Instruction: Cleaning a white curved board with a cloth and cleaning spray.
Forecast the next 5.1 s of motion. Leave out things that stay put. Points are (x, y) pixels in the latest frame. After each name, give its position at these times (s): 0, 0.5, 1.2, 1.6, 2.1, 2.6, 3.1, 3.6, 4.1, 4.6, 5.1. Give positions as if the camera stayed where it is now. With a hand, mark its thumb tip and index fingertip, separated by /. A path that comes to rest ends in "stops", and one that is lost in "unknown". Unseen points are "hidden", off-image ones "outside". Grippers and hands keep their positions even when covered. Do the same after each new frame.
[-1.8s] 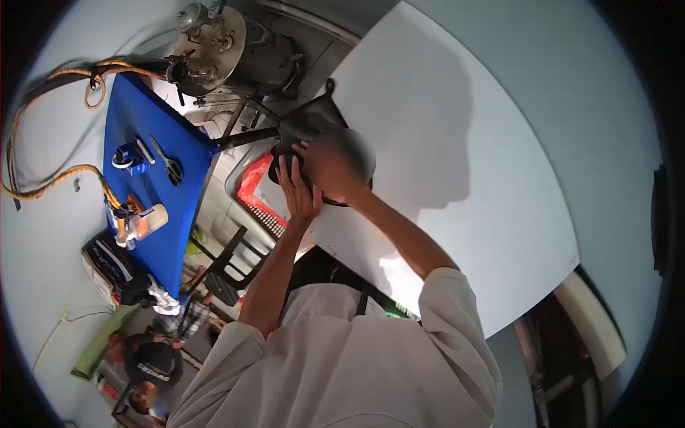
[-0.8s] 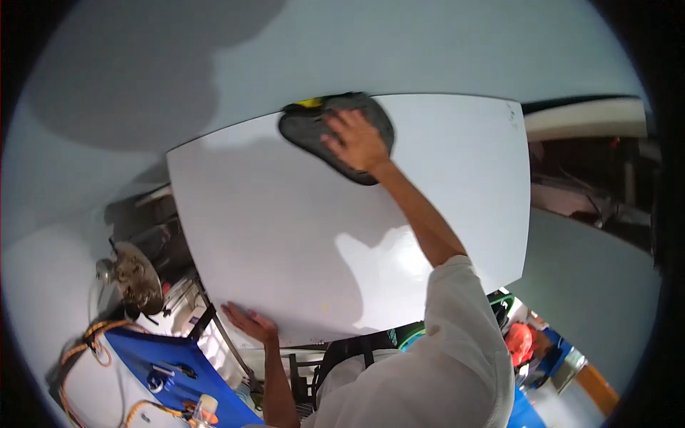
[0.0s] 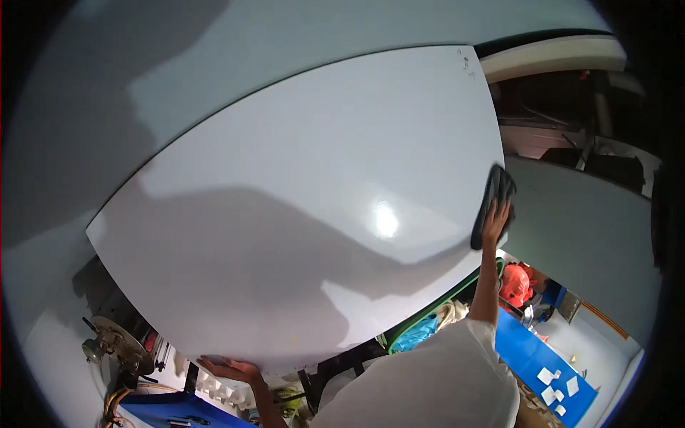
dark grey and yellow cleaning cloth: (493, 205) (465, 79) (449, 89) (449, 264) (407, 103) (380, 145) (381, 300) (343, 253) (251, 135) (253, 206) (145, 251)
left hand: (224, 357)/(202, 356) (221, 360)/(198, 359) (224, 354)/(197, 354) (224, 355)/(199, 357) (224, 353)/(202, 353) (227, 352)/(204, 352) (227, 352)/(204, 353) (228, 350)/(206, 351) (230, 347)/(206, 349) (235, 343)/(210, 345) (236, 340)/(209, 343)
right hand: (494, 200)/(506, 197) (455, 58)/(470, 49) (421, 59)/(442, 55) (437, 273)/(448, 255) (384, 123)/(394, 96) (359, 152)/(369, 120) (359, 315)/(361, 293) (326, 284)/(326, 257) (223, 151)/(224, 125) (240, 226)/(224, 199) (159, 275)/(134, 270)

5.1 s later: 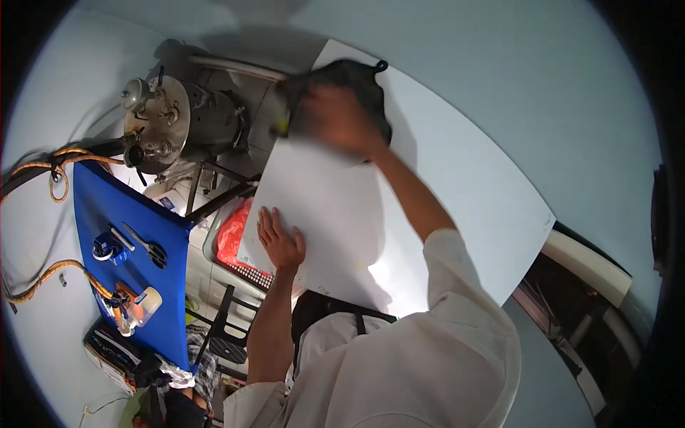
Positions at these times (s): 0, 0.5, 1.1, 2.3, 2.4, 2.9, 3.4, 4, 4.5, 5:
dark grey and yellow cleaning cloth: (335, 107) (320, 161) (342, 99) (447, 142) (471, 162) (527, 241) (510, 244) (518, 247) (453, 171) (347, 91)
left hand: (294, 227)/(271, 208) (296, 229)/(273, 210) (299, 227)/(275, 206) (281, 230)/(257, 210) (277, 230)/(253, 209) (257, 225)/(232, 204) (247, 212)/(220, 193) (273, 231)/(251, 210) (291, 226)/(267, 208) (305, 225)/(278, 204)
right hand: (316, 128)/(306, 102) (309, 190)/(293, 171) (311, 110)/(316, 89) (435, 132)/(446, 116) (464, 154)/(476, 141) (542, 217)/(549, 220) (541, 222)/(549, 225) (510, 238)/(520, 236) (425, 173)/(438, 157) (313, 100)/(321, 73)

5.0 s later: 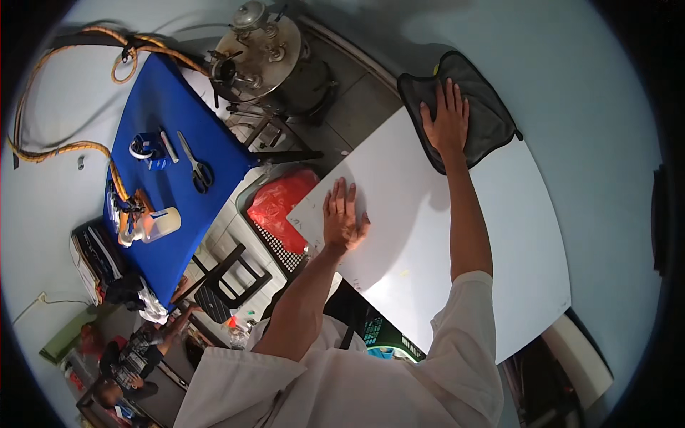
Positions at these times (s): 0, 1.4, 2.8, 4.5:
dark grey and yellow cleaning cloth: (456, 110) (417, 144) (500, 343) (388, 154)
left hand: (366, 215)/(351, 184) (356, 210)/(343, 181) (336, 188)/(327, 156) (371, 214)/(355, 181)
right hand: (424, 104)/(439, 84) (391, 145)/(399, 127) (510, 336)/(514, 345) (359, 166)/(352, 147)

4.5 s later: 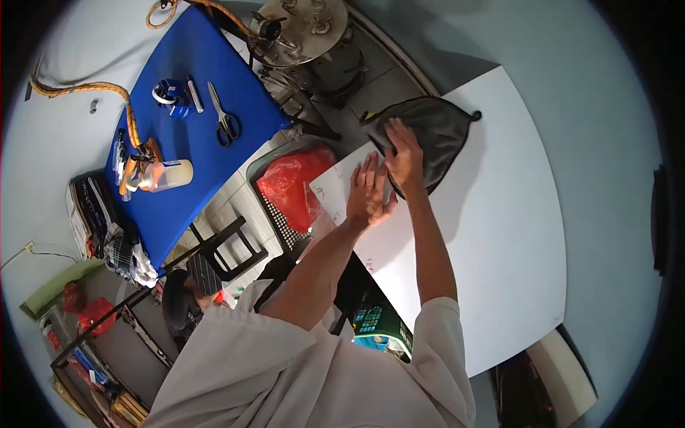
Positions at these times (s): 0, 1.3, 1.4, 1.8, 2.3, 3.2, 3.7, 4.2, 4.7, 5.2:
dark grey and yellow cleaning cloth: (420, 139) (475, 358) (473, 359) (461, 362) (456, 263) (356, 158) (417, 251) (446, 351) (440, 366) (509, 339)
left hand: (392, 196)/(382, 160) (368, 164)/(357, 129) (365, 159)/(357, 128) (312, 148)/(297, 133) (318, 164)/(314, 158) (307, 134)/(316, 124) (329, 127)/(309, 120) (328, 136)/(308, 131) (308, 137)/(295, 140) (299, 140)/(288, 141)
right hand: (389, 146)/(385, 126) (481, 350)/(485, 355) (481, 353)/(484, 359) (467, 353)/(471, 359) (432, 250)/(452, 244) (314, 161)/(326, 142) (389, 240)/(411, 236) (451, 341)/(454, 351) (450, 369)/(442, 378) (530, 325)/(528, 333)

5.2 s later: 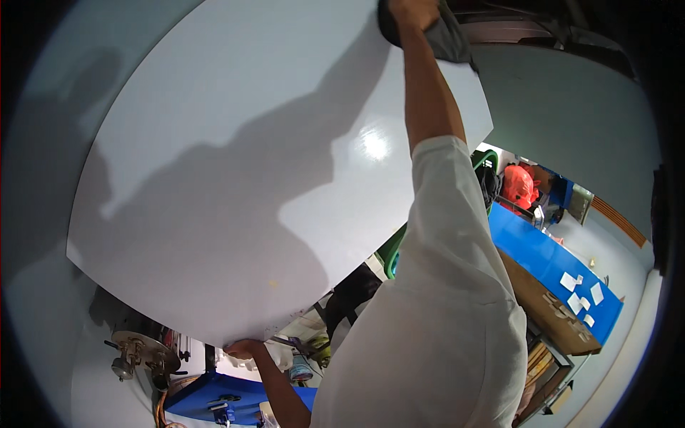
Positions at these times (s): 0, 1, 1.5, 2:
dark grey and yellow cleaning cloth: (426, 26) (234, 68) (169, 142) (233, 290)
left hand: (219, 345)/(225, 340) (233, 333)/(238, 331) (232, 328)/(241, 326) (234, 323)/(239, 324)
right hand: outside (204, 103)/(200, 75) (183, 172)/(166, 159) (265, 301)/(244, 313)

